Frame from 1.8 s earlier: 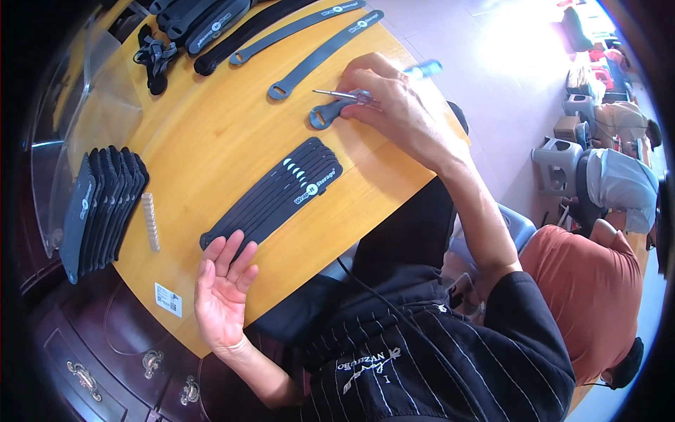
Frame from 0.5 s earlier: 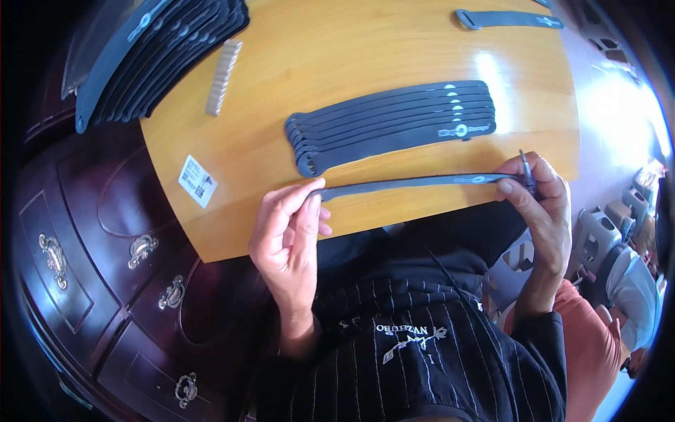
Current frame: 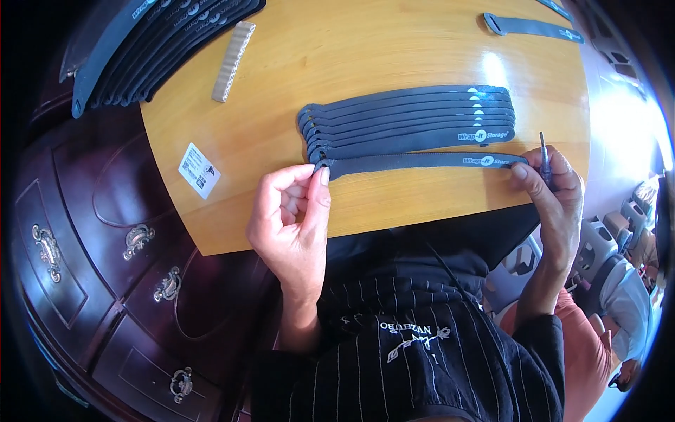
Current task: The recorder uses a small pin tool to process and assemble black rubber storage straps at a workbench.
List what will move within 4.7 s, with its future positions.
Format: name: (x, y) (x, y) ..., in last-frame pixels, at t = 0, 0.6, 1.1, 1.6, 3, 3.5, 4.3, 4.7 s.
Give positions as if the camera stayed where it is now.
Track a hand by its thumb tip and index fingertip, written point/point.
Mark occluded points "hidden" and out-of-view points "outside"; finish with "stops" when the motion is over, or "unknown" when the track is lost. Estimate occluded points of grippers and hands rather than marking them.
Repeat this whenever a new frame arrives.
small pin tool with purple handle: (545, 160) (546, 155) (543, 154) (523, 149) (520, 141) (533, 126) (499, 144) (471, 135)
gray storage strap: (422, 160) (421, 157) (419, 154) (411, 152) (415, 149) (419, 151) (410, 147) (410, 147)
left hand: (324, 176)/(308, 170) (324, 172)/(308, 170) (323, 169)/(310, 169) (308, 172)/(297, 174) (310, 166)/(296, 175) (322, 166)/(311, 174) (338, 163)/(336, 163) (326, 151)/(334, 153)
right hand: (516, 170)/(520, 165) (519, 161)/(524, 161) (516, 158)/(522, 158) (505, 152)/(514, 151) (505, 146)/(516, 148) (506, 142)/(522, 142) (477, 153)/(494, 155) (456, 146)/(471, 149)

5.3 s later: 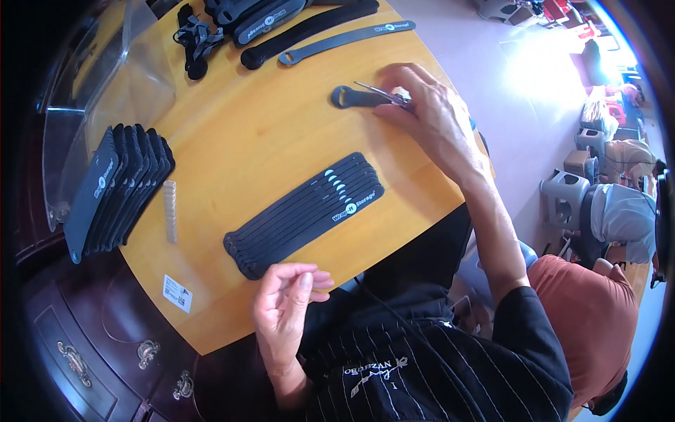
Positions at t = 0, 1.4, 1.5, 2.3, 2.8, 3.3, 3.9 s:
small pin tool with purple handle: (388, 96) (428, 195) (427, 186) (424, 175) (425, 174) (419, 178) (403, 185)
gray storage strap: (378, 100) (314, 253) (313, 249) (311, 243) (312, 242) (314, 240) (315, 234)
left hand: (306, 273)/(310, 268) (260, 287)/(247, 281) (260, 284)/(248, 282) (259, 276)/(249, 281) (260, 275)/(250, 282) (258, 277)/(249, 282) (251, 280)/(242, 284)
right hand: (385, 103)/(390, 90) (405, 218)/(405, 210) (407, 211)/(412, 204) (402, 199)/(408, 191) (402, 197)/(407, 190) (394, 200)/(402, 194) (383, 201)/(394, 195)

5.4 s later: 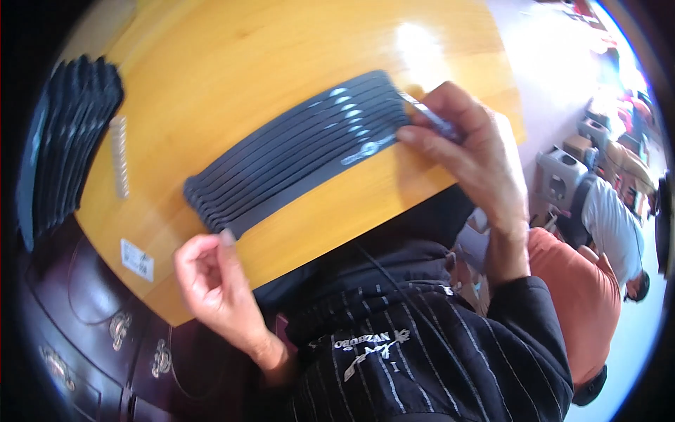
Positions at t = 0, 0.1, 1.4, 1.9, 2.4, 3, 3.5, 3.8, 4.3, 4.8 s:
small pin tool with purple handle: (435, 118) (444, 111) outside (425, 16) (400, 258) (457, 186) (476, 156) (479, 144) (477, 133) (479, 131)
gray storage strap: hidden hidden outside (416, 26) (377, 261) (325, 230) (327, 207) (317, 193) stops
left hand: (228, 234)/(217, 240) (231, 232)/(221, 237) (212, 245)/(228, 234) (305, 347)/(276, 311) (333, 268)/(319, 246) (251, 268)/(243, 254) (248, 253)/(236, 242) (242, 250)/(226, 244) (241, 242)/(227, 240) (239, 236)/(227, 240)
right hand: (413, 129)/(428, 125) (414, 129)/(431, 125) outside (415, 43)/(419, 30) (399, 269)/(400, 249) (429, 199)/(440, 188) (443, 175)/(450, 167) (447, 163)/(449, 151) (447, 152)/(447, 143) (443, 149)/(447, 145)

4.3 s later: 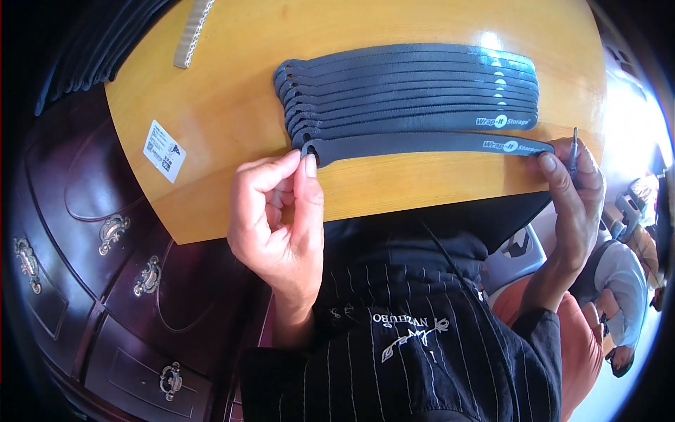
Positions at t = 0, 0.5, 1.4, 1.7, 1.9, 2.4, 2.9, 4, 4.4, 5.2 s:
small pin tool with purple handle: (574, 155) (578, 154) (575, 154) (557, 142) (550, 133) (549, 130) (547, 129) (559, 123) (522, 119) (536, 57)
gray storage strap: (426, 142) (429, 140) (432, 138) (430, 132) (427, 132) (429, 132) (428, 131) (423, 138) (422, 129) (422, 129)
left hand: (313, 165)/(297, 156) (313, 156)/(297, 156) (316, 153)/(298, 152) (299, 155)/(283, 157) (295, 155)/(280, 158) unknown
right hand: (545, 159)/(544, 151) (545, 155)/(545, 153) (542, 151)/(544, 150) (527, 144)/(535, 143) (524, 140)/(534, 140) (528, 139)/(540, 141) (523, 138)/(536, 141) (532, 135)/(543, 135) (491, 129)/(487, 144) (517, 59)/(492, 74)

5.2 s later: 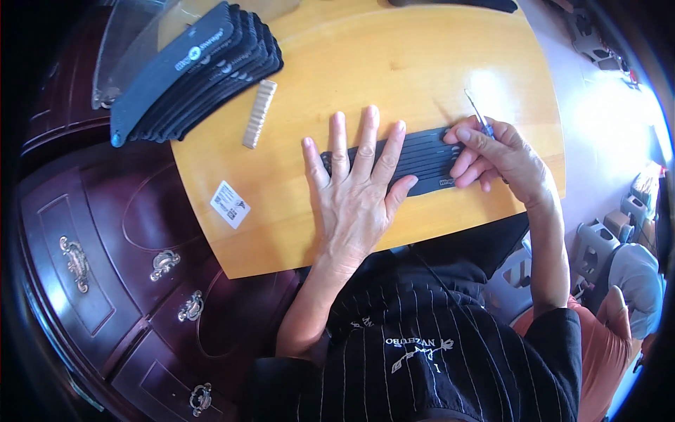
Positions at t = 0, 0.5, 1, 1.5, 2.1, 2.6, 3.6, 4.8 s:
small pin tool with purple handle: (481, 117) (515, 163) (531, 174) (523, 176) (515, 178) (487, 143) (463, 121) (475, 144)
corrugated cardboard strip: (259, 114) (258, 126) (311, 179) (312, 185) (300, 155) (283, 94) stops
left hand: (410, 179)/(397, 124) (271, 157)/(268, 134) (319, 208)/(311, 180) (321, 216)/(316, 194) (303, 188)/(302, 159) (398, 179)/(376, 127) (459, 173)/(441, 120) (371, 188)/(342, 132)
right hand: (466, 125)/(453, 140) (497, 163)/(488, 169) (509, 172)/(499, 174) (501, 176)/(492, 179) (497, 174)/(488, 180) (477, 155)/(457, 151) (462, 137)/(474, 127) (465, 148)/(476, 144)

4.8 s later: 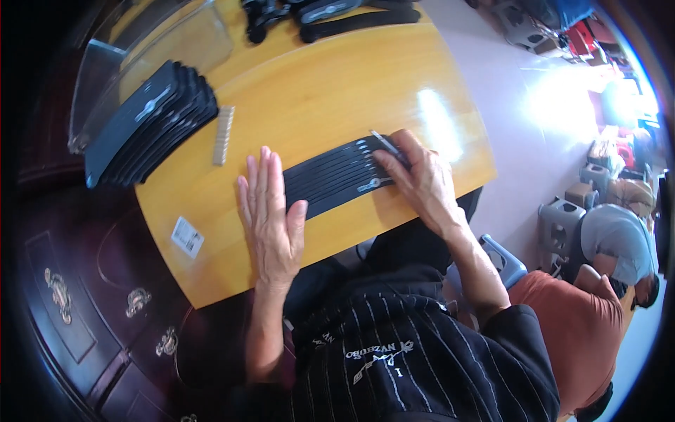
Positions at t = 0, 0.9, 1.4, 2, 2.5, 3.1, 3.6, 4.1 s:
small pin tool with purple handle: (390, 149) (344, 144) (407, 137) (395, 137) (420, 185) (467, 307) (436, 180) (343, 133)
sheet of overlapping dark straps: (330, 178) (330, 178) (330, 178) (333, 178) (303, 228) (336, 244) (309, 229) (244, 215)
left hand: (299, 203)/(268, 160) (308, 182)/(286, 149) (321, 191)/(293, 151) (308, 219)/(274, 184) (307, 229)/(263, 189) (307, 244)/(305, 222) (198, 242)/(237, 214) (153, 259)/(220, 240)
right hand: (380, 154)/(393, 149) (319, 140)/(304, 142) (391, 122)/(372, 121) (383, 150)/(397, 145) (353, 254)/(345, 245) (436, 273)/(441, 252) (406, 198)/(403, 183) (305, 167)/(312, 158)

